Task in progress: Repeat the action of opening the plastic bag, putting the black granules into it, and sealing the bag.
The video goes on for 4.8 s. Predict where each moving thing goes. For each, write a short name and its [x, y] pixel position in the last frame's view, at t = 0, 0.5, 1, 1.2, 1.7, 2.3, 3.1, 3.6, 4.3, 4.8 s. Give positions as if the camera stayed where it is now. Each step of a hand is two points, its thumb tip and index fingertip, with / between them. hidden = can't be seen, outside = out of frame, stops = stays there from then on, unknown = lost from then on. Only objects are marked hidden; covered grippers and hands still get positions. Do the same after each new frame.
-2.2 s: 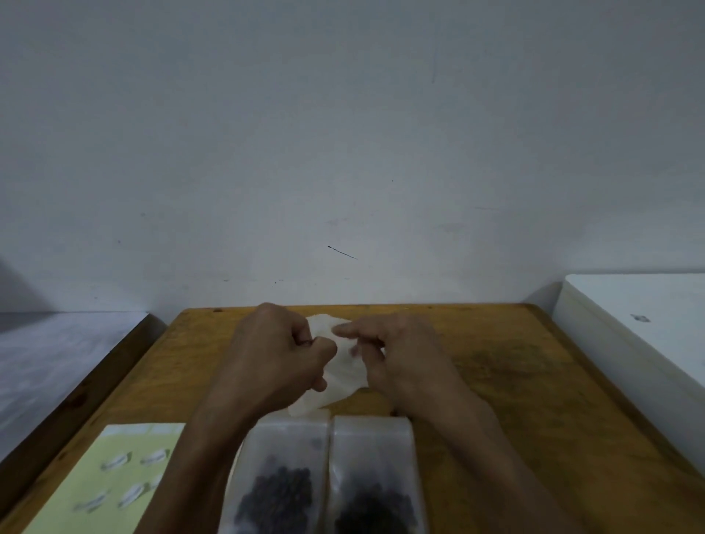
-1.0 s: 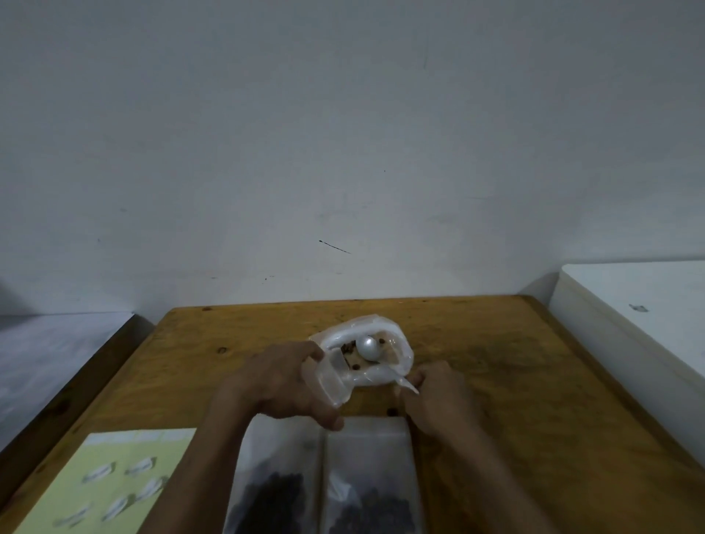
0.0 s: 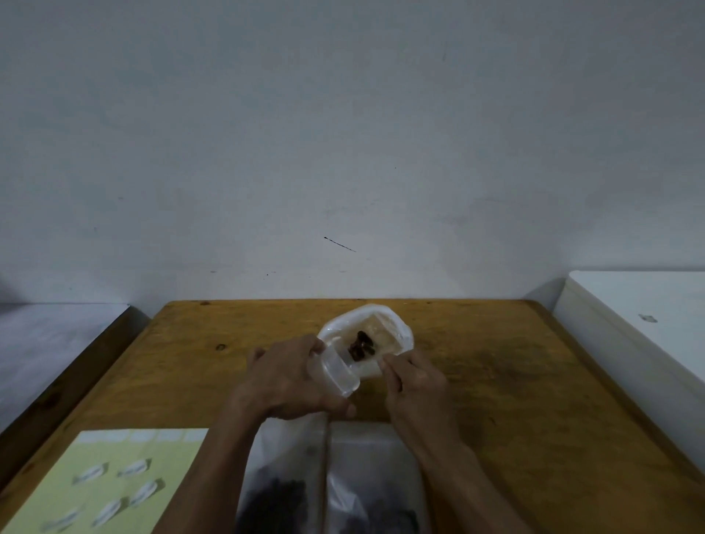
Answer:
translucent zip bag for granules: [328, 383] [327, 384] [330, 382] [327, 382] [328, 380] [327, 385] [323, 388] [320, 390] [322, 394] [320, 400]
metal spoon: [377, 353] [380, 354] [389, 369] [386, 365] [404, 347] [396, 369] [401, 365] [403, 362] [402, 364] [377, 359]
left hand: [353, 403]/[324, 342] [353, 403]/[321, 338] [359, 399]/[327, 330] [356, 398]/[322, 334] [360, 391]/[324, 332] [357, 398]/[326, 341] [351, 409]/[333, 360] [360, 405]/[320, 347] [356, 413]/[323, 349] [348, 421]/[325, 360]
right hand: [385, 368]/[381, 365] [390, 366]/[384, 364] [397, 370]/[388, 369] [406, 364]/[398, 365] [444, 343]/[435, 347] [406, 375]/[402, 378] [390, 374]/[382, 377] [440, 367]/[432, 370] [416, 369]/[407, 380] [385, 363]/[375, 364]

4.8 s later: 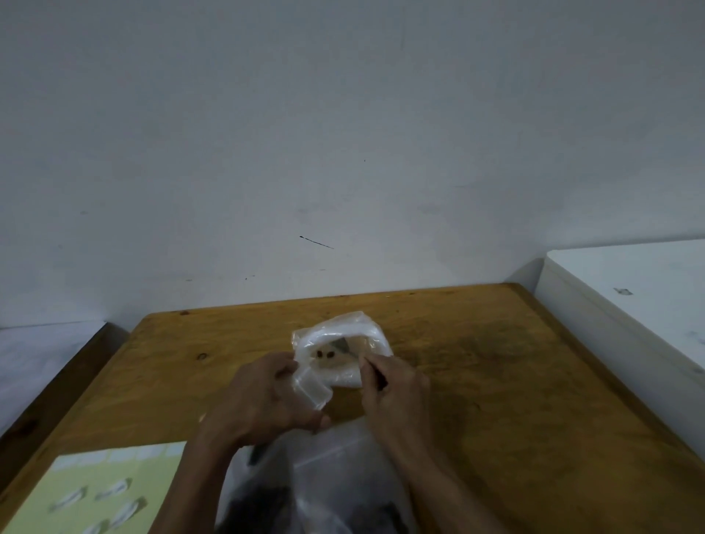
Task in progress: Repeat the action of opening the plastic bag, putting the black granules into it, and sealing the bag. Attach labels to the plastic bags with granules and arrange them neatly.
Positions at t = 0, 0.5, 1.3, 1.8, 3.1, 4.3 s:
translucent zip bag for granules: [302, 402] [306, 399] [288, 394] [252, 388] [289, 362] [296, 372]
metal spoon: [357, 356] [361, 361] [371, 357] [387, 355] [449, 338] hidden
left hand: [329, 421]/[306, 360] [333, 420]/[316, 361] [320, 404]/[309, 363] [279, 411]/[266, 356] [332, 351]/[274, 302] [257, 330]/[265, 330]
right hand: [364, 359]/[354, 361] [382, 364]/[370, 376] [398, 360]/[390, 361] [422, 355]/[415, 359] [469, 344]/[461, 344] [305, 323]/[311, 315]

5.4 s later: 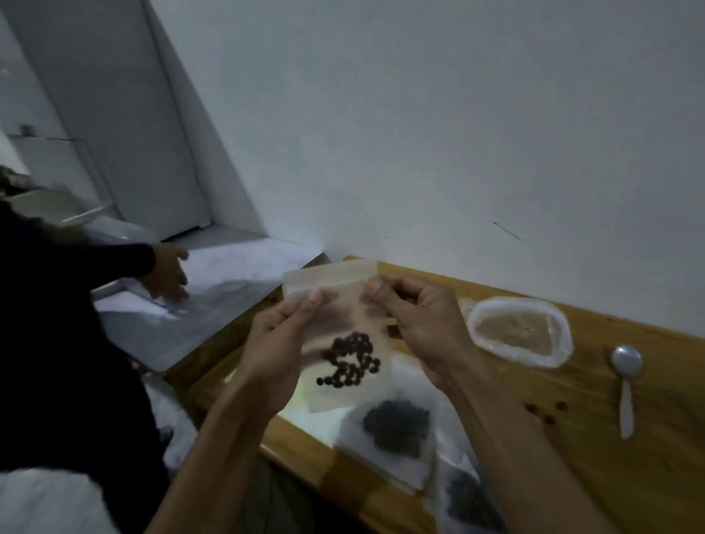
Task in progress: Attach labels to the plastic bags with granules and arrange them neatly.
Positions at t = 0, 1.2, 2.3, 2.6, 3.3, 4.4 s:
translucent zip bag for granules: [339, 336] [267, 324] [289, 334] [285, 330] [283, 325] [352, 280]
small white label: hidden [281, 303] [300, 304] [297, 303] [298, 301] [362, 273]
left hand: [315, 294]/[334, 297] [272, 295]/[295, 302] [293, 303]/[307, 308] [293, 301]/[310, 307] [301, 299]/[304, 314] [354, 279]/[343, 263]
right hand: [369, 282]/[363, 289] [288, 294]/[297, 307] [306, 306]/[312, 303] [301, 296]/[310, 311] [302, 299]/[332, 266] [366, 280]/[383, 271]

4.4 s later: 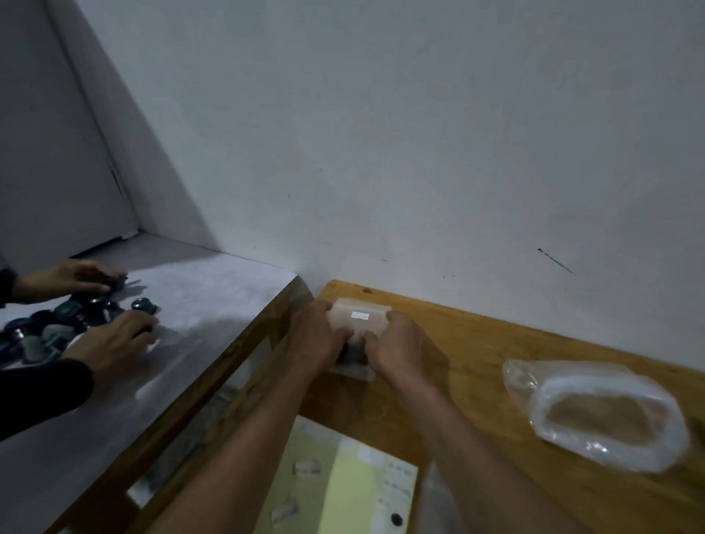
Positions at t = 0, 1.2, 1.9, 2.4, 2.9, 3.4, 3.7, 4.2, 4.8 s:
zip bag of black granules: hidden outside outside outside outside outside [363, 474] [422, 366] [413, 353]
small white label: hidden [311, 498] hidden hidden [263, 457] [308, 448] [363, 402] [434, 321] [423, 329]
left hand: [351, 326]/[331, 300] [430, 436]/[422, 445] [78, 454]/[122, 439] [99, 448]/[133, 442] [228, 426]/[259, 446] [307, 444]/[294, 410] [363, 402]/[334, 367] [423, 341]/[395, 297] [414, 328]/[398, 307]
right hand: [367, 327]/[388, 310] [489, 456]/[493, 423] [323, 462]/[334, 475] [309, 458]/[330, 475] [277, 435]/[292, 448] [320, 435]/[362, 397] [363, 396]/[407, 344] [439, 334]/[459, 312] [434, 350]/[447, 319]

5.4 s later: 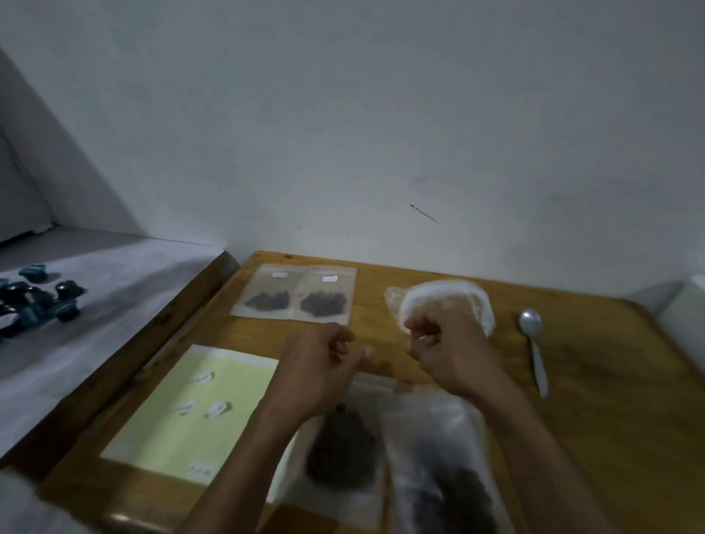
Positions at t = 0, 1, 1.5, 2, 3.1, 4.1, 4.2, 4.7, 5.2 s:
zip bag of black granules: [443, 473] [293, 404] [81, 415] [155, 393] [261, 348] [275, 287] [274, 288] [270, 283] [270, 283]
zip bag of black granules: hidden [426, 453] [426, 453] [426, 453] [426, 453] [426, 453] [426, 453] [426, 453] [457, 487]
small white label: [217, 410] hidden hidden [200, 342] [262, 314] [279, 269] stops
left hand: [376, 350]/[357, 342] [256, 334]/[274, 333] [35, 353]/[68, 367] [132, 328]/[155, 342] [263, 319]/[253, 299] [268, 275]/[254, 266] [266, 270]/[254, 266] [328, 342]/[312, 332] [439, 413]/[415, 403]
right hand: [408, 345]/[407, 324] [311, 316]/[321, 306] [203, 401]/[235, 396] [197, 337]/[213, 356] [271, 309]/[280, 307] [277, 273]/[288, 277] [280, 273]/[288, 273] [381, 340]/[380, 330] [449, 410]/[464, 385]

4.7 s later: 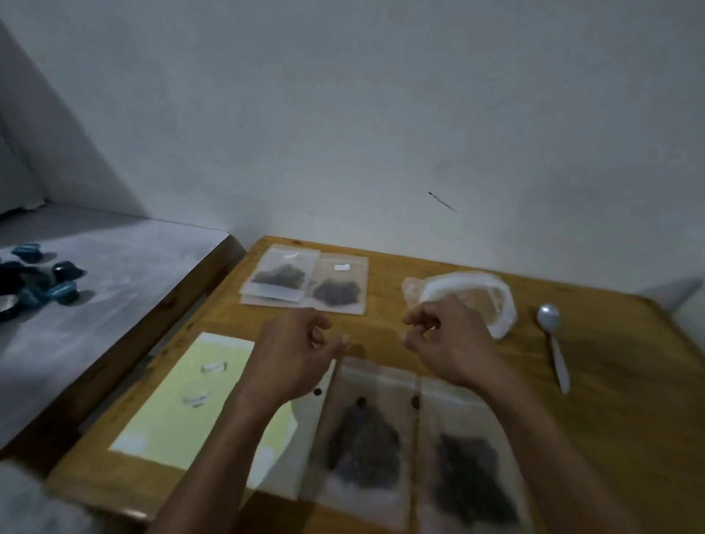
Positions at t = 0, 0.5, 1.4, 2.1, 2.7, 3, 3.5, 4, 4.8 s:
zip bag of black granules: [468, 462] [496, 489] [543, 384] [70, 424] [79, 395] [173, 380] [266, 370] [297, 295] [342, 271]
small white label: [214, 368] [214, 368] [214, 368] [214, 368] [207, 323] [187, 327] [268, 318] [299, 270] [347, 258]
left hand: [350, 334]/[330, 322] [465, 409]/[438, 398] [466, 300]/[460, 305] outside/[45, 366] [37, 324]/[91, 331] [155, 296]/[195, 303] [266, 317]/[263, 298] [299, 274]/[285, 259] [341, 267]/[327, 238]
right hand: [404, 333]/[402, 322] [474, 406]/[487, 381] [517, 293]/[509, 287] [223, 353]/[252, 365] [216, 313]/[236, 335] [198, 312]/[219, 328] [273, 308]/[307, 286] [306, 272]/[342, 247] [352, 274]/[365, 259]

